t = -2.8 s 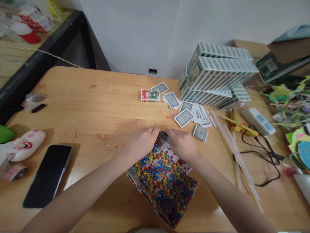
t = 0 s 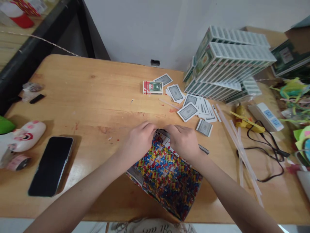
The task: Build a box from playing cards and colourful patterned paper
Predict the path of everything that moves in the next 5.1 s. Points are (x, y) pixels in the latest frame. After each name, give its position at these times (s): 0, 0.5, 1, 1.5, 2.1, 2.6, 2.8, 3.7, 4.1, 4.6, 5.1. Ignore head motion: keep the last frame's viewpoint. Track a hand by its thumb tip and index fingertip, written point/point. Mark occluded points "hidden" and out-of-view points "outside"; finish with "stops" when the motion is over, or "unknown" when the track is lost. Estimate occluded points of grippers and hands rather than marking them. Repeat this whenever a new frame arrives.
box of playing cards and colourful patterned paper: (166, 173) (166, 174) (163, 167) (160, 166) (160, 167) (159, 167) (159, 167) (159, 169) (159, 169) (159, 170) (165, 170)
left hand: (152, 132)/(156, 131) (147, 135)/(151, 135) (155, 152)/(159, 140) (157, 164)/(154, 147) (154, 163)/(154, 146) (154, 163)/(154, 147) (154, 163)/(154, 147) (153, 164)/(153, 147) (153, 162)/(153, 148) (153, 164)/(154, 148) (144, 143)/(143, 134)
right hand: (173, 133)/(166, 133) (170, 133)/(164, 133) (177, 135)/(177, 136) (171, 134)/(171, 132) (171, 134)/(167, 135) (170, 137)/(166, 136) (170, 137)/(166, 136) (156, 129)/(157, 131) (156, 131)/(156, 133) (156, 131)/(154, 133) (164, 131)/(163, 132)

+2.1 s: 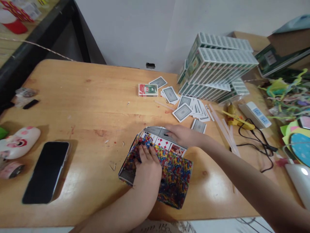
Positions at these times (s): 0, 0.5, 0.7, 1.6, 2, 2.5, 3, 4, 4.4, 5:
box of playing cards and colourful patterned paper: (157, 167) (156, 168) (157, 167) (156, 170) (156, 170) (156, 170) (162, 170) (165, 170) (167, 170) (168, 148)
left hand: (152, 164)/(151, 148) (152, 163)/(151, 148) (151, 163)/(151, 148) (151, 165)/(150, 148) (151, 163)/(151, 149) (151, 165)/(151, 149) (141, 144)/(139, 135) (137, 152)/(138, 143) (138, 151)/(142, 141) (150, 129)/(155, 113)
right hand: (167, 134)/(164, 136) (166, 138)/(163, 137) (166, 138)/(163, 137) (153, 131)/(154, 132) (152, 132)/(152, 134) (152, 132)/(151, 134) (160, 132)/(159, 133) (155, 132)/(152, 134) (159, 133)/(155, 126) (174, 122)/(167, 116)

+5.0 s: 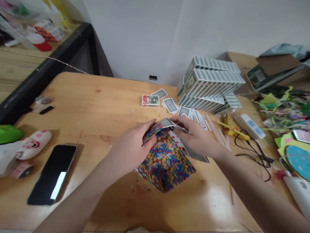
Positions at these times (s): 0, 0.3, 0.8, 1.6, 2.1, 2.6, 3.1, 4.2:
box of playing cards and colourful patterned paper: (167, 153) (164, 133) (160, 146) (162, 157) (161, 151) (166, 150) (164, 150) (162, 154)
left hand: (152, 135)/(156, 122) (150, 138)/(161, 114) (159, 143)/(169, 128) (160, 151)/(171, 137) (163, 144)/(171, 130) (161, 147)/(178, 127) (168, 171)/(179, 175) (151, 184)/(174, 190)
right hand: (173, 130)/(167, 125) (177, 138)/(173, 112) (175, 151)/(174, 131) (186, 154)/(184, 138) (182, 152)/(180, 132) (201, 179)/(190, 134) (191, 177)/(187, 136) (178, 179)/(178, 140)

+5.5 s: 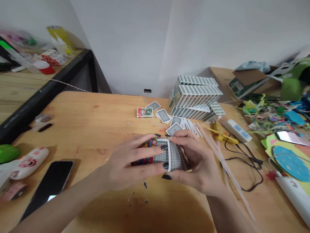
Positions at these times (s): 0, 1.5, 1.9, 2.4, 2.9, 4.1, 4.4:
box of playing cards and colourful patterned paper: (156, 157) (157, 165) (156, 163) (153, 156) (157, 157) (153, 152) (153, 153)
left hand: (157, 167)/(165, 156) (150, 178)/(163, 171) (151, 176)/(161, 168) (143, 158)/(151, 138) (148, 152)/(156, 141) (163, 151)/(168, 137) (163, 149)/(169, 136)
right hand: (168, 175)/(170, 142) (167, 184)/(165, 148) (165, 181)/(162, 146) (168, 164)/(162, 143) (178, 159)/(164, 139) (176, 147)/(168, 134) (176, 146)/(169, 135)

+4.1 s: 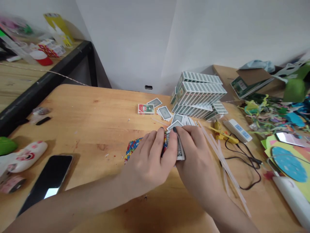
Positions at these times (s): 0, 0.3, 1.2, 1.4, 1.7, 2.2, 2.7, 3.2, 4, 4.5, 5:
box of playing cards and colourful patterned paper: (156, 149) (156, 150) (156, 166) (157, 166) (158, 165) (157, 169) (158, 167) (159, 169) (157, 170) stops
left hand: (166, 148)/(172, 134) (166, 146)/(173, 133) (149, 134)/(148, 137) (148, 135)/(147, 137) (145, 137)/(147, 137) (147, 138)/(149, 138) (146, 138)/(150, 136) (151, 151)/(152, 139) (161, 185)/(155, 153) (161, 182)/(155, 153) (160, 176)/(156, 153)
right hand: (179, 144)/(172, 132) (180, 144)/(172, 133) (164, 137)/(159, 138) (164, 137)/(160, 137) (166, 138)/(161, 136) (164, 137)/(160, 137) (175, 148)/(168, 141) (173, 147)/(168, 143) (164, 143)/(158, 134) stops

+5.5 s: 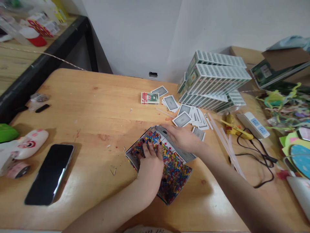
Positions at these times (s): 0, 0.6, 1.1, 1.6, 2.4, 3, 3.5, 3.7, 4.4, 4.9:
box of playing cards and colourful patterned paper: (160, 163) (161, 165) (160, 164) (162, 165) (161, 171) (160, 170) (168, 176) (170, 177) (172, 178) (170, 180)
left hand: (162, 177)/(159, 146) (164, 176)/(159, 146) (163, 177)/(159, 146) (146, 133)/(144, 130) (146, 135)/(147, 135) (150, 135)/(159, 128) (152, 158)/(161, 139) (152, 159)/(162, 143) (154, 145)/(162, 140) (150, 145)/(161, 139)
right hand: (167, 134)/(162, 128) (161, 131)/(162, 133) (161, 132)/(162, 131) unknown

